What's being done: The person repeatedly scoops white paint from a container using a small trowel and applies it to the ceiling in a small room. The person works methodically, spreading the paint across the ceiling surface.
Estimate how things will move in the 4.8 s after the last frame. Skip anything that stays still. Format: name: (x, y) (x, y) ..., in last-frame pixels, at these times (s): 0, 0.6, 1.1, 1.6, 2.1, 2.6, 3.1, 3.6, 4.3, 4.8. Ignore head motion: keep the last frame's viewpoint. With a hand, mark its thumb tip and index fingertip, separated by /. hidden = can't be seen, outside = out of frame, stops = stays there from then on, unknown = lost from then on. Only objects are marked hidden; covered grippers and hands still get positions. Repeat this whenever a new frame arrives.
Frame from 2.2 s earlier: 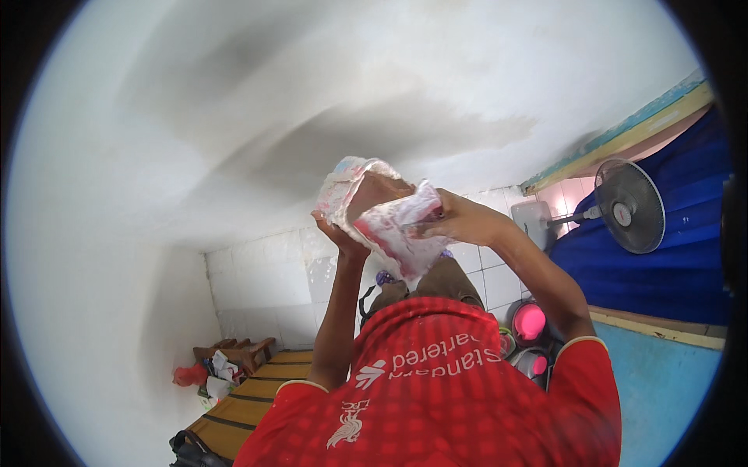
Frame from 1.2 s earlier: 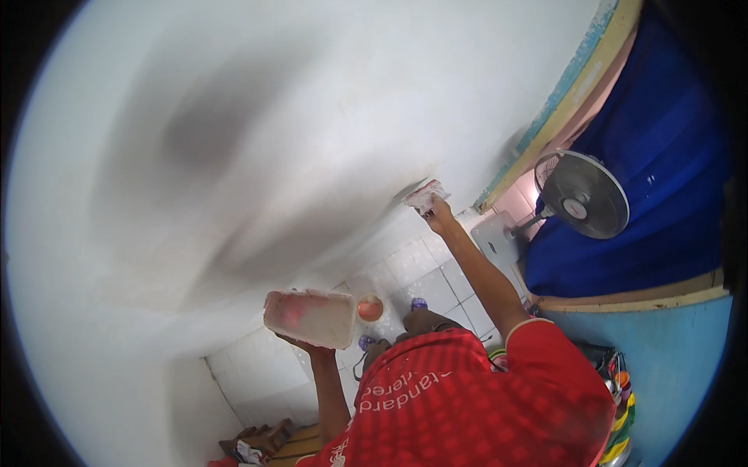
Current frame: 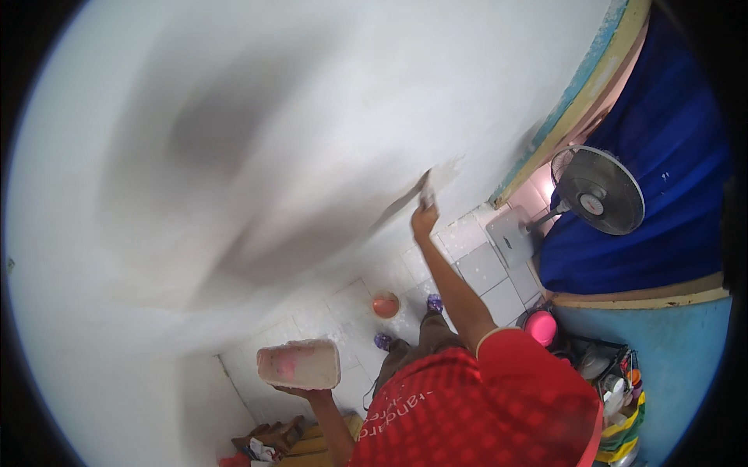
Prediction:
paint-coated rectangular plastic container: (299, 364) (291, 346) (291, 347) (292, 348) (315, 332) (347, 309) (370, 300) (369, 281) (374, 316) (365, 319)
paint-covered red trowel: (427, 193) (429, 207) (447, 205) (445, 207) (456, 206) (463, 228) (394, 305) (399, 286) (451, 208) (437, 157)
left hand: (271, 378)/(275, 352) (255, 357)/(255, 332) (261, 357)/(266, 332) (262, 355)/(267, 331) (279, 339)/(288, 317) (306, 319)/(314, 289) (310, 335)/(342, 255) (323, 313)/(335, 257) (325, 333)/(333, 301) (318, 339)/(324, 304)
right hand: (419, 198)/(427, 191) (424, 204)/(422, 198) (440, 198)/(436, 193) (440, 200)/(438, 197) (447, 200)/(444, 195) (477, 232)/(467, 221) (418, 314)/(396, 297) (412, 304)/(380, 268) (456, 207)/(445, 202) (444, 150)/(440, 147)

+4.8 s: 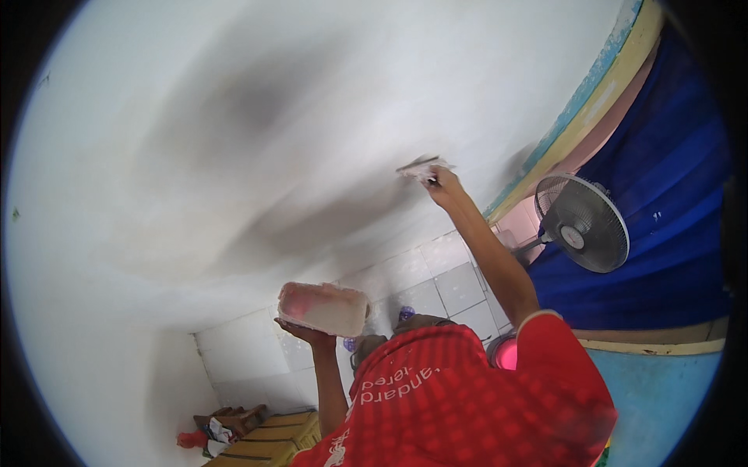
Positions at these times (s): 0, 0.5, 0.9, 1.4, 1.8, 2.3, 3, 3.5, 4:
paint-coated rectangular plastic container: (324, 309) (309, 316) (305, 323) (315, 317) (324, 301) (324, 332) (315, 295) (287, 302) (293, 286)
paint-covered red trowel: (424, 170) (422, 184) (391, 240) (414, 172) (427, 196) (424, 217) (405, 277) (305, 320) (295, 307)
left hand: (278, 318)/(289, 287) (267, 327)/(282, 295) (264, 336)/(279, 305) (272, 324)/(286, 294) (275, 307)/(292, 282) (282, 337)/(293, 314) (281, 287)/(293, 258) (239, 345)/(271, 260) (246, 318)/(272, 250)
right hand: (432, 164)/(429, 161) (418, 188)/(432, 179) (395, 244)/(390, 243) (420, 175)/(419, 170) (422, 191)/(417, 188) (423, 211)/(421, 208) (411, 274)/(407, 254) (304, 332)/(283, 315) (297, 321)/(281, 305)

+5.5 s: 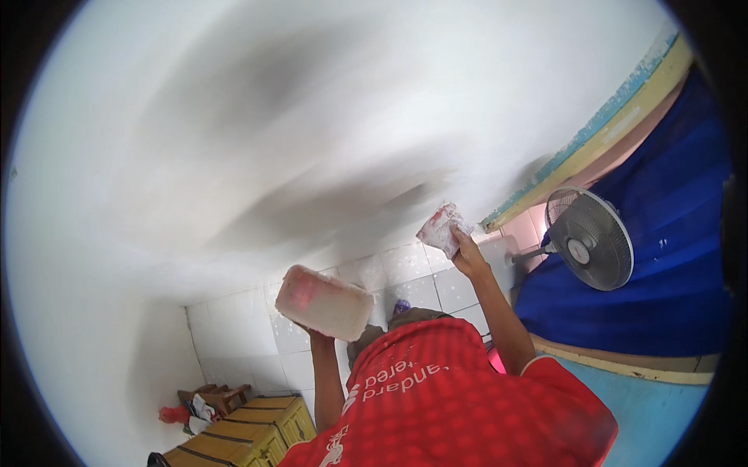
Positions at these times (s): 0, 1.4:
paint-coated rectangular plastic container: (325, 304) (309, 314)
paint-covered red trowel: (443, 229) (398, 219)
left hand: (292, 299)/(312, 276) (278, 311)/(290, 286)
right hand: (451, 228)/(442, 222) (405, 221)/(403, 220)

